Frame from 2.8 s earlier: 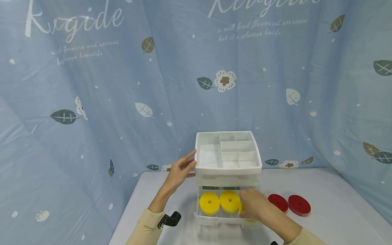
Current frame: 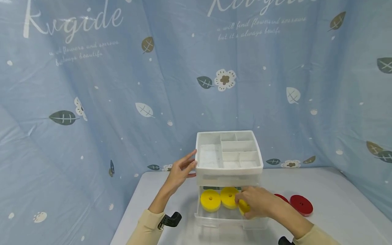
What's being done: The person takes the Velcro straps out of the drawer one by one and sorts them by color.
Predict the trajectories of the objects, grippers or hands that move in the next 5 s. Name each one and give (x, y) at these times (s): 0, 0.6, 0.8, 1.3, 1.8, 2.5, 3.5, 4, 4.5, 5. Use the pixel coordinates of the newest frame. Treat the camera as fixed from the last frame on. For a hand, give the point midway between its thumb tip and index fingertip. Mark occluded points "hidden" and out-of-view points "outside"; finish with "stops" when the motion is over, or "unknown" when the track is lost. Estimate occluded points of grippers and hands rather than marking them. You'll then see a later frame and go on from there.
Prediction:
yellow Velcro strap roll: (246, 206) (247, 203) (247, 203) (253, 202) (262, 201) (279, 203) (284, 221) (285, 225) stops
right hand: (241, 215) (239, 210) (240, 210) (245, 209) (254, 207) (270, 208) (276, 229) (278, 232) stops

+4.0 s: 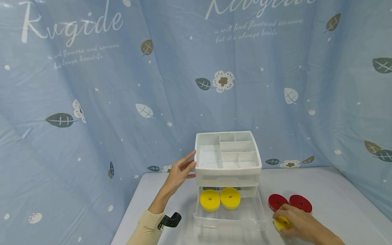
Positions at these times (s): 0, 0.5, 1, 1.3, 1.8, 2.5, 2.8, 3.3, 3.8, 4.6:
right hand: (278, 232) (278, 233) (278, 235) (278, 235) (278, 234) (278, 229) (277, 222) (270, 212) (256, 206) (237, 208)

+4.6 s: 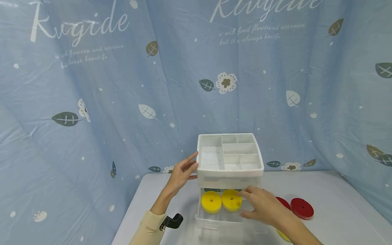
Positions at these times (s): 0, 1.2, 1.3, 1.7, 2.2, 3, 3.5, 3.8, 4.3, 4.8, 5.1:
yellow Velcro strap roll: (232, 199) (231, 201) (231, 202) (231, 207) (231, 208) (233, 209) (233, 209) (234, 209) (235, 209) (238, 207) (241, 206)
right hand: (238, 209) (225, 208) (225, 208) (227, 211) (226, 214) (226, 215) (228, 215) (228, 215) (230, 215) (231, 213) (233, 212)

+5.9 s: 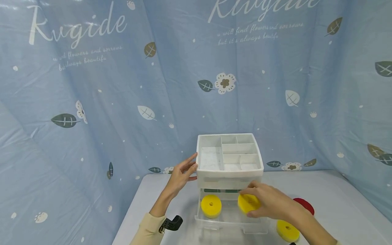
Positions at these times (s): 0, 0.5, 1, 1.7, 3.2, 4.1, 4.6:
yellow Velcro strap roll: (249, 203) (259, 201) (273, 202) (287, 210) (308, 225) stops
right hand: (242, 209) (252, 207) (267, 207) (282, 214) (303, 231) (302, 234) (302, 234)

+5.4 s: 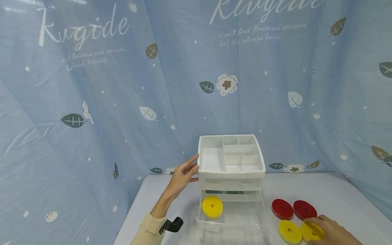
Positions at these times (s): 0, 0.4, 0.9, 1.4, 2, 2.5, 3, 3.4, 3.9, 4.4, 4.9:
right hand: (307, 239) (306, 237) (306, 232) (287, 212) (277, 207) (259, 206) (245, 206) (234, 207) (222, 208) (208, 212) (203, 215)

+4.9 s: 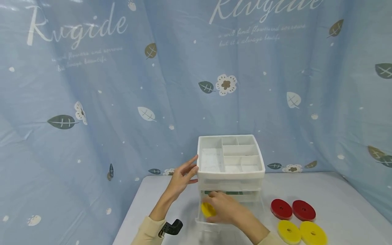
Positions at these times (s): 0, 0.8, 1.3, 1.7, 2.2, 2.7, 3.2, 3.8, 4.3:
yellow Velcro strap roll: (211, 208) (211, 210) (211, 210) (212, 210) (214, 209) (218, 206) (225, 205) (243, 203) (258, 202)
right hand: (203, 215) (204, 216) (205, 217) (205, 216) (207, 215) (211, 213) (218, 211) (237, 210) (251, 208)

